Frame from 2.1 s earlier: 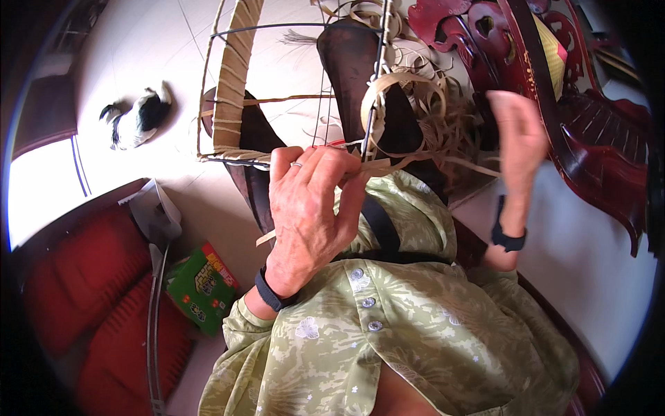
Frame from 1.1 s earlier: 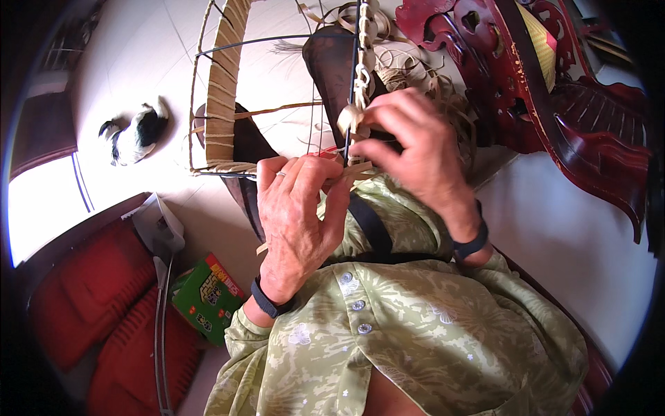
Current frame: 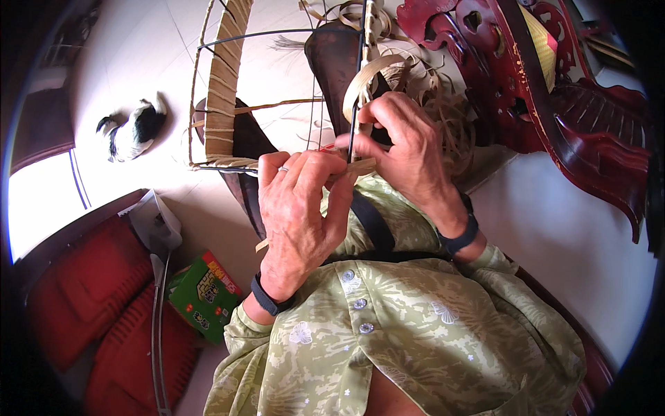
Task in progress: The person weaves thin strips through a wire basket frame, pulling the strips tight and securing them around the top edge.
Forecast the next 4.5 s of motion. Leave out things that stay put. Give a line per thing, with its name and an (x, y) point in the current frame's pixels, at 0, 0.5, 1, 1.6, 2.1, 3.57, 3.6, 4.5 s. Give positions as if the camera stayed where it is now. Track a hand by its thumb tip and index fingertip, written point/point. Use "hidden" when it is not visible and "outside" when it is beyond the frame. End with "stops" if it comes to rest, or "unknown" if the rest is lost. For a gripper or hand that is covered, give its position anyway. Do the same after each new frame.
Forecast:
wire basket frame: (283, 85) (287, 81) (284, 82) (282, 86) (281, 87) (285, 95) (285, 96) (277, 102)
long beige weaving strip: (370, 73) (449, 123) (389, 109) (282, 100) (471, 117) (360, 150) (360, 153) (357, 182)
left hand: (346, 175)/(340, 172) (347, 175)/(341, 172) (349, 174)/(343, 173) (341, 178)/(337, 175) (346, 176)/(341, 173) (350, 169)/(343, 169) (349, 168)/(342, 168) (340, 174)/(340, 158)
right hand: (355, 127)/(369, 119) (539, 130)/(542, 132) (412, 107)/(419, 110) (370, 130)/(373, 110) (500, 114)/(506, 113) (369, 167)/(372, 150) (371, 174)/(375, 154) (373, 187)/(366, 196)

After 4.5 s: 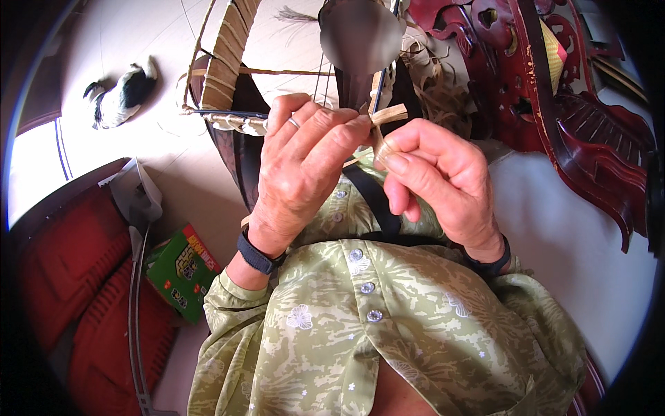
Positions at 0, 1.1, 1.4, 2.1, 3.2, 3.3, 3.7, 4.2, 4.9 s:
wire basket frame: (299, 52) (292, 59) (297, 56) (314, 47) (315, 46) (319, 50) (312, 57) stops
long beige weaving strip: (380, 148) (343, 107) (350, 83) (388, 88) (390, 83) (391, 72) (386, 69) (387, 76) (359, 118)
left hand: (357, 139)/(364, 120) (333, 126)/(333, 119) (334, 118)/(329, 118) (345, 114)/(332, 118) (347, 104)/(339, 99) (340, 116)/(335, 104) (326, 134)/(339, 126) (326, 130)/(341, 122) (336, 135)/(332, 117)
right hand: (399, 155)/(388, 164) (354, 105)/(351, 82) (352, 78)/(354, 63) (377, 137)/(360, 123) (367, 133)/(360, 140) (367, 128)/(358, 133) (361, 114)/(347, 117) (369, 128)/(360, 129) (383, 127)/(375, 101)

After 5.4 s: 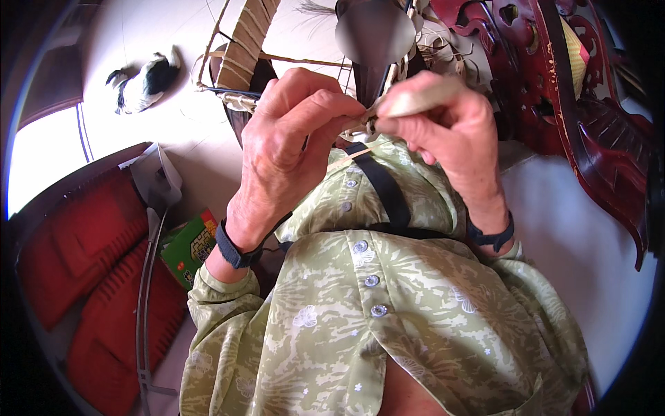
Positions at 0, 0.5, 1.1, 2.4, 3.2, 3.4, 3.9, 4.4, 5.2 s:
wire basket frame: (310, 47) (312, 47) (308, 50) (312, 53) (309, 52) (309, 52) (316, 49) (318, 34) (310, 50)
long beige weaving strip: (416, 99) (460, 142) (452, 142) (452, 156) (444, 117) (443, 118) (437, 133) (437, 128) (447, 138)
left hand: (345, 118)/(354, 107) (344, 117)/(355, 109) (342, 121)/(353, 111) (354, 127)/(353, 117) (353, 130)/(358, 107) (361, 131)/(358, 113) (358, 125)/(366, 128) (346, 106)/(349, 102) (351, 135)/(353, 120)
right hand: (374, 123)/(377, 111) (407, 107)/(402, 103) (386, 127)/(387, 136) (384, 125)/(381, 119) (366, 110)/(369, 115) (367, 112)/(370, 117) (365, 127)/(365, 125) (365, 119)/(366, 115) (379, 123)/(383, 120)

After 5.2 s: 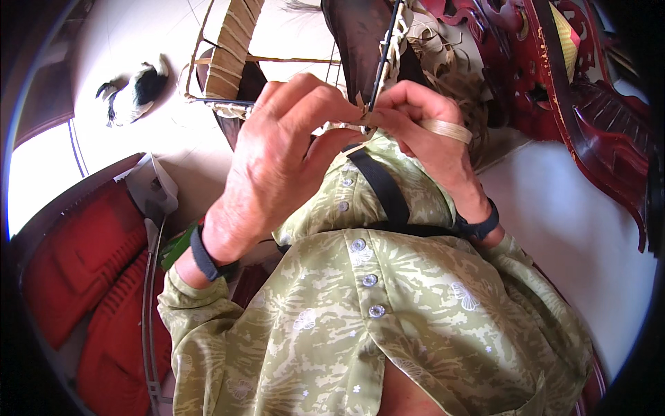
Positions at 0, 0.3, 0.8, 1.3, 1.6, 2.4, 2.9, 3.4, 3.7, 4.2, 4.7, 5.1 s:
long beige weaving strip: (445, 129) (474, 143) (478, 154) (470, 150) (452, 121) (466, 145) (471, 143) (481, 159) (473, 162) (477, 161) (346, 81) (345, 87)
left hand: (346, 131)/(348, 115) (341, 125)/(351, 122) (349, 127)/(351, 119) (351, 126)/(351, 123) (343, 128)/(350, 125) (344, 125)/(347, 117) (358, 123)/(344, 95) (353, 126)/(350, 118) (356, 128)/(345, 122) (352, 126)/(355, 115) (353, 109)/(340, 106) (349, 110)/(335, 103)
right hand: (374, 117)/(378, 114) (394, 146)/(395, 153) (399, 142)/(395, 160) (379, 112)/(380, 108) (365, 102)/(361, 101) (389, 134)/(390, 138) (396, 140)/(399, 153) (417, 150)/(417, 165) (406, 152)/(408, 168) (399, 147)/(390, 161) (397, 37)/(361, 92) (410, 40)/(380, 102)

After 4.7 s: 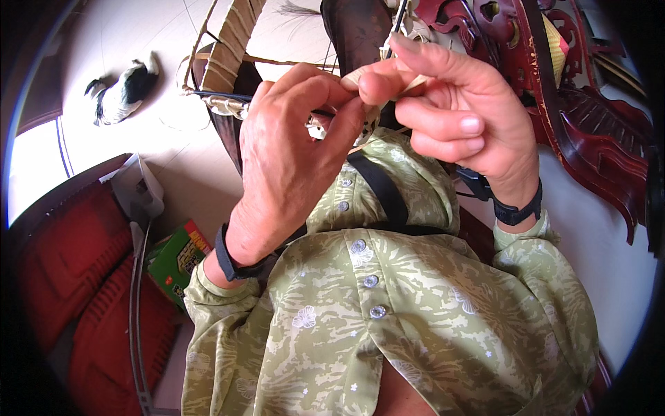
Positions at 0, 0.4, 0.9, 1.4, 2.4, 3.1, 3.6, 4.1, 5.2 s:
long beige weaving strip: (359, 77) (359, 82) (465, 156) (476, 150) (441, 173) (424, 170) (428, 164) (447, 156) (443, 151)
left hand: (360, 106)/(347, 103) (356, 107)/(342, 99) (335, 119)/(344, 105) (337, 117)/(345, 108) (343, 116)/(350, 107) (349, 124)/(352, 110) (346, 123)/(355, 107) (344, 125)/(356, 112) (345, 118)/(354, 111)
right hand: (408, 39)/(373, 88) (422, 42)/(392, 97) (396, 159)/(405, 176) (414, 121)/(407, 96) (377, 121)/(386, 119) (367, 133)/(367, 137) (363, 131)/(368, 137) (385, 119)/(387, 86) (374, 123)/(382, 113)

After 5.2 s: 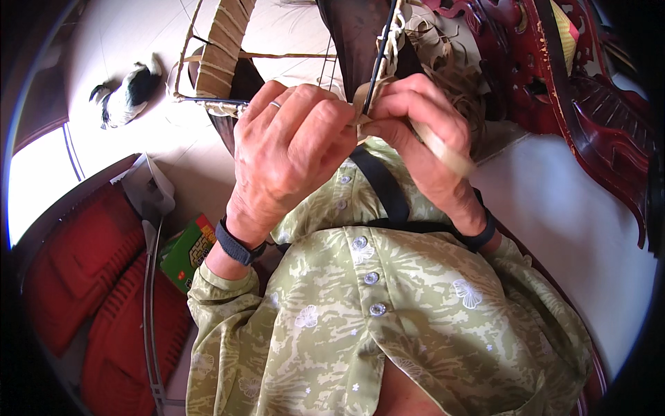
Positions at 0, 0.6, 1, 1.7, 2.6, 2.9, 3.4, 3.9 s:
long beige weaving strip: (442, 151) (438, 129) (441, 134) (440, 131) (452, 134) (449, 123) (445, 114) (443, 130)
left hand: (335, 119)/(342, 113) (331, 119)/(342, 104) (333, 120)/(341, 104) (330, 115)/(344, 95) (329, 114)/(334, 103) (327, 116)/(334, 102) (324, 111)/(334, 94) (329, 115)/(338, 101)
right hand: (367, 123)/(374, 112) (370, 113)/(368, 111) (369, 111)/(368, 109) (359, 99)/(363, 97) (372, 107)/(366, 91) (370, 95)/(360, 83) (359, 96)/(354, 93) (365, 107)/(358, 105)

